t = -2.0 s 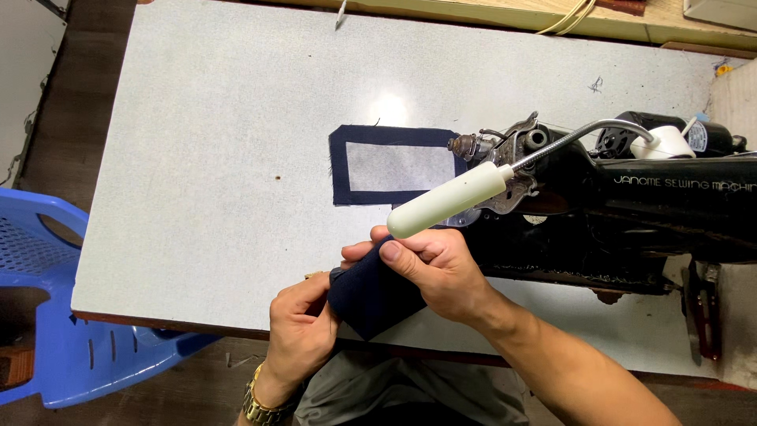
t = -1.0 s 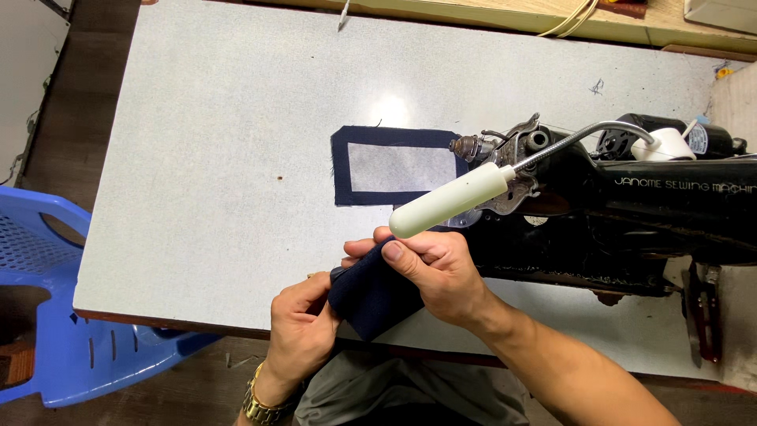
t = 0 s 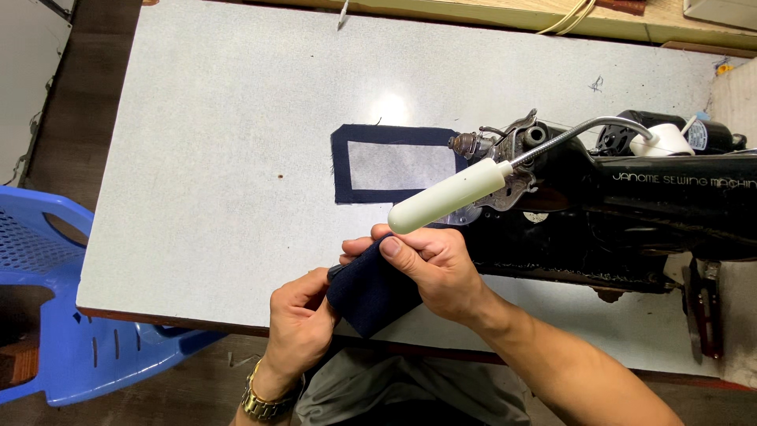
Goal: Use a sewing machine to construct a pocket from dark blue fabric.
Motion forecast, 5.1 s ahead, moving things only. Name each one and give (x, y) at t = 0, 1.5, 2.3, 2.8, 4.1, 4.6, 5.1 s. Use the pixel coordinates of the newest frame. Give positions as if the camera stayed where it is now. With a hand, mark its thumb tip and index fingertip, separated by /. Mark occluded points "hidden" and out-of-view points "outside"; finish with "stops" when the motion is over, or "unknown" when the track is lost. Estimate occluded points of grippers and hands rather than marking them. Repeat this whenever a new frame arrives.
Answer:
left hand: (347, 282)/(359, 283) (347, 287)/(357, 288) (355, 286)/(368, 290) (360, 285)/(373, 283) (361, 288)/(370, 292) stops
right hand: (381, 244)/(354, 247) (384, 247)/(355, 250) (386, 243)/(356, 246) (389, 236)/(365, 245) (394, 240)/(372, 236) (388, 241)/(360, 246) (386, 243)/(358, 248)

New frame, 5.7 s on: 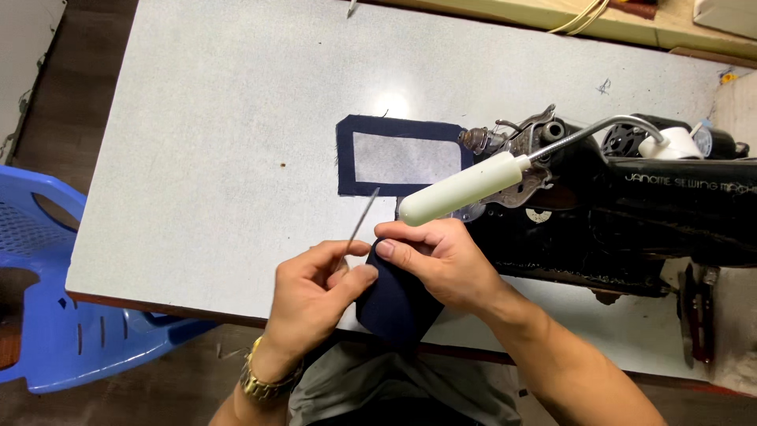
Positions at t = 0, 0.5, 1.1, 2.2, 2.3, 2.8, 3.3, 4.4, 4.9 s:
dark blue fabric pocket piece: (397, 301) (402, 286) (404, 298) (407, 305) (408, 306) (408, 306) (407, 304) (411, 310) (408, 313)
thin pointed metal rod: (356, 232) (356, 222) (363, 229) (371, 233) (372, 235) (372, 242) (360, 230) (272, 230) (280, 221)
left hand: (371, 271)/(369, 249) (372, 250)/(374, 259) (377, 258)/(378, 268) (376, 254)/(379, 260) (377, 255)/(382, 259) (379, 267)/(381, 269) (373, 263)/(374, 273) (338, 244)/(347, 249) (336, 240)/(345, 248)
right hand: (382, 247)/(373, 233) (392, 236)/(389, 222) (390, 241)/(393, 220) (382, 255)/(382, 228) (381, 256)/(381, 232) (381, 258)/(392, 257) (386, 253)/(392, 234) (372, 267)/(373, 259) (371, 275)/(376, 267)

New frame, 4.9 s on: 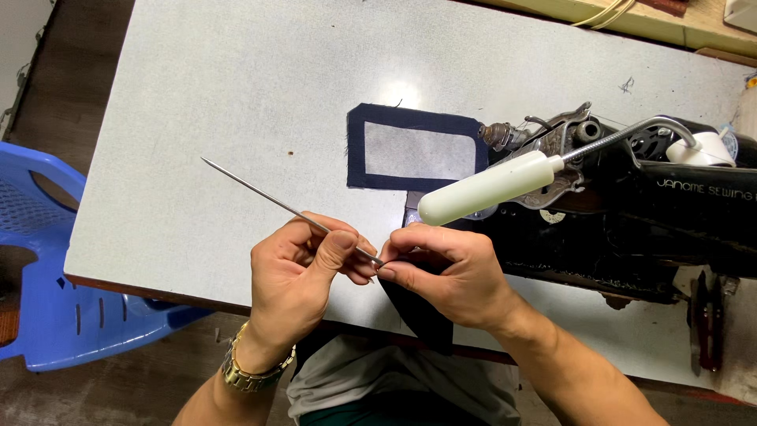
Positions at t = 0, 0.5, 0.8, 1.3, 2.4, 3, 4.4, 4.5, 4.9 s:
dark blue fabric pocket piece: (420, 311) (421, 313) (423, 315) (433, 317) (414, 346) (387, 368) (449, 250) (448, 248) (441, 254)
thin pointed metal rod: (291, 211) (294, 210) (299, 207) (280, 208) (405, 272) (732, 301) (737, 316) stops
left hand: (349, 234)/(357, 241) (350, 235)/(357, 242) (353, 240)/(360, 247) (328, 223)/(357, 233) (403, 306)/(393, 311) (410, 323)/(410, 322) (471, 235)/(469, 224) (471, 236)/(465, 225) (477, 227)/(474, 223)
right hand: (383, 270)/(388, 262) (382, 270)/(387, 264) (379, 274)/(384, 268) (388, 270)/(388, 263) (382, 314)/(367, 299) (691, 355)/(696, 367) (468, 242)/(471, 228) (474, 235)/(478, 222) (453, 244)/(462, 232)

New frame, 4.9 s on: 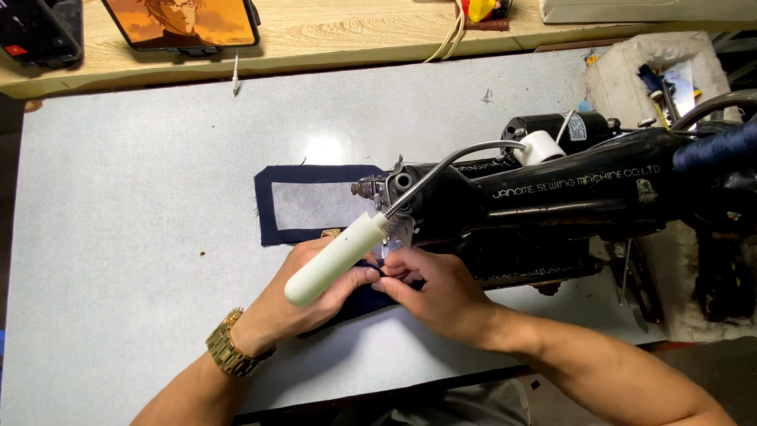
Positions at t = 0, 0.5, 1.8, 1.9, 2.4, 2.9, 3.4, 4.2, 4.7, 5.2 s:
dark blue fabric pocket piece: (362, 301) (363, 302) (368, 309) (369, 310) stops
left hand: (376, 269)/(373, 266) (387, 276)/(385, 268) (380, 272)/(374, 272) (386, 272)/(381, 271) (390, 274)/(388, 274) (382, 279)/(389, 279) (381, 277)/(384, 278) (387, 279)/(388, 275) (383, 280)/(384, 277) (385, 274)/(387, 265)
right hand: (378, 283)/(384, 269) (389, 283)/(386, 272) (394, 279)/(392, 269) (390, 279)/(390, 261) (394, 275)/(388, 272) (393, 284)/(398, 277) (396, 278)/(394, 267) stops

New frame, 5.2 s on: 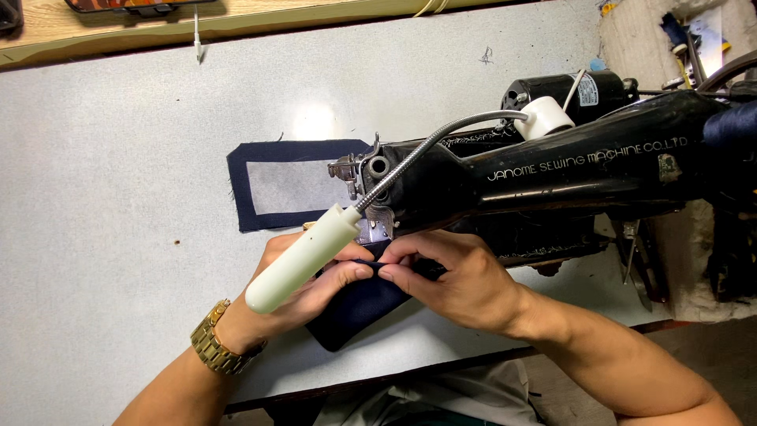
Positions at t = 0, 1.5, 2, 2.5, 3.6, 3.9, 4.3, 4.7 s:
dark blue fabric pocket piece: (361, 304) (354, 291) (365, 286) (367, 277) (319, 257) stops
left hand: (372, 264)/(374, 255) (368, 241)/(357, 245) (383, 244)/(365, 243) (357, 226)/(341, 237) (390, 273)/(380, 228) (386, 269)/(384, 226) (383, 263)/(380, 222) (382, 261)/(379, 223)
right hand: (390, 267)/(384, 260) (392, 261)/(397, 262) (399, 295)/(399, 282) (393, 303)/(391, 280) (384, 314)/(417, 290) (385, 312)/(418, 289) (386, 311)/(421, 288) (388, 289)/(427, 286)

